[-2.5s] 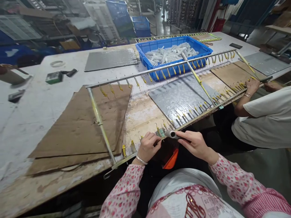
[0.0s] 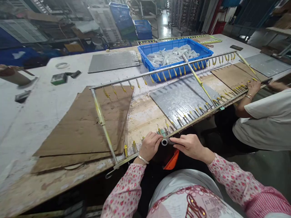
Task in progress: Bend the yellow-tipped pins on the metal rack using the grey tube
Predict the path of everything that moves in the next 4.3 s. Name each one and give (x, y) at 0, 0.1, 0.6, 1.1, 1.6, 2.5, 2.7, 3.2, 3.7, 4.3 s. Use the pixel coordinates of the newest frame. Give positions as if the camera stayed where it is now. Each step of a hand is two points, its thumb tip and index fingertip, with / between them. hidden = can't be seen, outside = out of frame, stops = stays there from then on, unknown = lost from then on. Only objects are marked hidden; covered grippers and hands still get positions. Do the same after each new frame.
grey T-shaped metal tube tool: (165, 141) (169, 140) (183, 123) (180, 129) (182, 128) (187, 128) (180, 134) (184, 131) (186, 129) (182, 132)
left hand: (161, 138)/(164, 138) (161, 138)/(163, 138) (159, 135)/(160, 135) (151, 131)/(148, 125) (160, 132)/(160, 128) (168, 132)/(169, 131) (168, 132)/(169, 132) stops
right hand: (175, 144)/(170, 138) (177, 144)/(171, 137) (189, 131)/(187, 124) (185, 135)/(182, 128) (187, 135)/(184, 128) (193, 136)/(190, 127) (188, 139)/(183, 132) (191, 139)/(186, 130) (194, 138)/(191, 129) (191, 141)/(185, 134)

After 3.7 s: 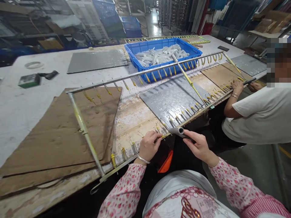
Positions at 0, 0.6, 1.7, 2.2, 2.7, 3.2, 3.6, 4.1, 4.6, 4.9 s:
grey T-shaped metal tube tool: (178, 131) (174, 135) (170, 135) (172, 135) (167, 137) (171, 134) (176, 132) (170, 138) (176, 133) (174, 134)
right hand: (186, 140)/(182, 131) (183, 143)/(176, 137) (180, 141)/(174, 134) (179, 143)/(174, 135) (177, 141)/(172, 134) (178, 141)/(173, 133) (181, 140)/(176, 131) (179, 142)/(174, 135) (183, 141)/(178, 133) (182, 142)/(177, 134)

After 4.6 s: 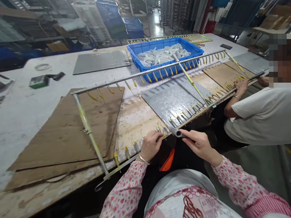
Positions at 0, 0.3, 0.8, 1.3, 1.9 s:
grey T-shaped metal tube tool: (176, 133) (175, 134) (177, 135) (171, 137) (169, 138)
right hand: (183, 140)/(178, 132) (182, 141)/(177, 133) (182, 141)/(178, 133) (179, 143)/(174, 136) (177, 143)/(172, 136)

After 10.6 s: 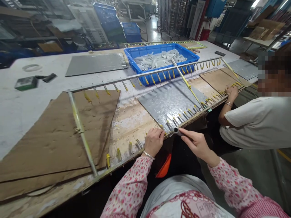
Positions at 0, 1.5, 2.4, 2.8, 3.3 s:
grey T-shaped metal tube tool: (176, 131) (183, 127) (183, 128) (183, 128) (189, 124)
left hand: (164, 132)/(164, 135) (165, 128)/(165, 123) (169, 129)/(170, 130) stops
right hand: (183, 138)/(178, 130) (186, 135)/(185, 128) (189, 135)/(185, 127) (188, 135)/(185, 127) (193, 135)/(190, 126)

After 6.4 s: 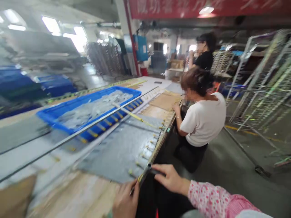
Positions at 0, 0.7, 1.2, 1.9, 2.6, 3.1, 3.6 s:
grey T-shaped metal tube tool: (149, 170) (151, 172) (150, 171) (149, 172) (147, 176) (151, 171) (146, 178)

